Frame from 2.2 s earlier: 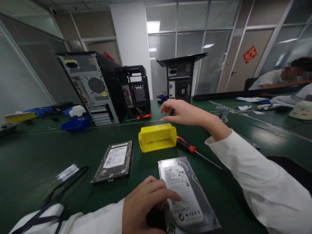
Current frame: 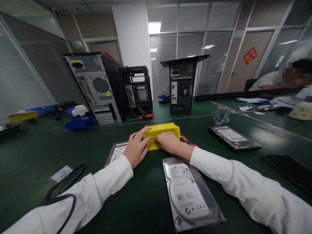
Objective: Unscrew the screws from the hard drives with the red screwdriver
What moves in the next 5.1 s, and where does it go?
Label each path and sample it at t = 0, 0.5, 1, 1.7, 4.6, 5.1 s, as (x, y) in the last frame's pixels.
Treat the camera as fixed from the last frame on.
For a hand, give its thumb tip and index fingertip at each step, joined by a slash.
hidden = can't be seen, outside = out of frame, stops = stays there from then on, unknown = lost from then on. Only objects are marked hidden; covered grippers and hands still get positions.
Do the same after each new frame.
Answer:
left hand: (147, 144)/(154, 139) (148, 143)/(154, 139) (150, 144)/(154, 139) (154, 147)/(157, 144) (171, 177)/(171, 179) (171, 176)/(170, 178)

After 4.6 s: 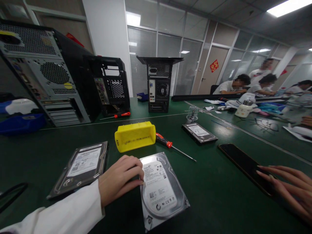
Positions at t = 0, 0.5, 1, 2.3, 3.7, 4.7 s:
left hand: (143, 179)/(143, 180) (143, 178)/(142, 179) (143, 176)/(142, 178) (137, 185)/(138, 185) (131, 182)/(137, 178) (139, 182)/(142, 183)

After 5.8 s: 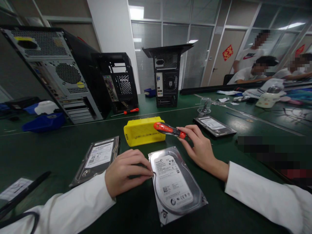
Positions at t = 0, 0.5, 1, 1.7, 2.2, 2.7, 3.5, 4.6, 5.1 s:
red and black screwdriver: (181, 135) (181, 135) (180, 135) (180, 136) (180, 137) (180, 137) (179, 138) (191, 123) (164, 124)
left hand: (150, 175)/(156, 177) (150, 173)/(154, 175) (150, 174)/(154, 176) (148, 171)/(154, 173) (147, 178)/(156, 177) (147, 183)/(145, 178) (139, 175)/(135, 174) (146, 168)/(155, 168) (152, 176)/(156, 178)
right hand: (182, 139)/(178, 129) (182, 140)/(178, 129) (181, 140)/(177, 130) (181, 140)/(177, 130) (181, 141)/(177, 130) (181, 141)/(176, 131) (181, 141)/(176, 132) (183, 127)/(186, 120) (164, 116)/(160, 112)

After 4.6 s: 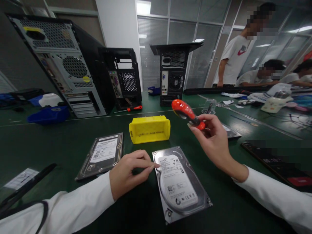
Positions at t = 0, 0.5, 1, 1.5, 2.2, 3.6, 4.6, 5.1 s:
red and black screwdriver: (199, 124) (176, 124) (175, 131) (176, 131) (174, 134) (169, 141) (168, 140) (167, 142)
small metal screw: (160, 166) (161, 172) (157, 174) (159, 172) (158, 175) hidden hidden hidden
left hand: (152, 166)/(161, 167) (158, 174)/(161, 177) (157, 175)/(158, 175) (160, 176)/(161, 176) (160, 176)/(162, 177) (164, 177)/(154, 175) (157, 185)/(157, 176) (160, 178)/(157, 176)
right hand: (191, 128)/(195, 120) (178, 115)/(172, 110) (176, 121)/(172, 119) (176, 124)/(173, 119) (174, 126)/(173, 122) (168, 134)/(165, 127) (166, 134)/(165, 129) (164, 137)/(164, 134)

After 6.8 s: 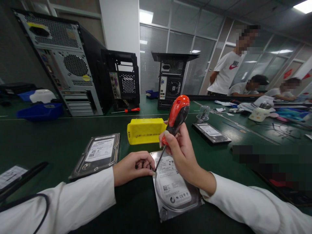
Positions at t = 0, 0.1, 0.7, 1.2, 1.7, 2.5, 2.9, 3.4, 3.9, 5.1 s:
red and black screwdriver: (167, 139) (167, 139) (168, 139) (166, 141) (165, 141) (151, 139) (155, 138) (157, 140) (160, 140) (159, 139)
left hand: (156, 174)/(153, 170) (155, 174)/(154, 170) (153, 177)/(152, 172) (154, 178)/(152, 173) (156, 178)/(153, 173) (158, 177)/(153, 173) (154, 190)/(154, 173) (155, 189)/(154, 172) (155, 189)/(155, 170) (157, 182)/(156, 170)
right hand: (166, 135)/(166, 128) (166, 134)/(166, 128) (168, 133)/(168, 127) (165, 136)/(165, 129) (163, 137)/(164, 128) (144, 104)/(137, 104) (144, 103)/(136, 100) (146, 103)/(149, 106) (155, 95)/(149, 106) (167, 85)/(148, 103)

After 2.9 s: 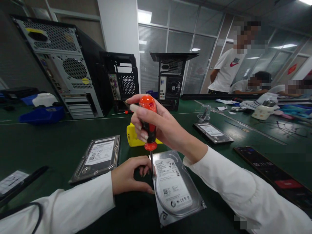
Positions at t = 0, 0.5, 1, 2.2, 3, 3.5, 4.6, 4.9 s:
left hand: (154, 194)/(154, 176) (154, 193)/(154, 175) (155, 193)/(155, 173) (156, 186)/(155, 173) stops
right hand: (138, 107)/(130, 104) (140, 108)/(144, 111) (149, 99)/(144, 111) (162, 88)/(142, 107) (159, 90)/(141, 103) (146, 105)/(146, 108) (158, 92)/(138, 105) (148, 102)/(146, 108)

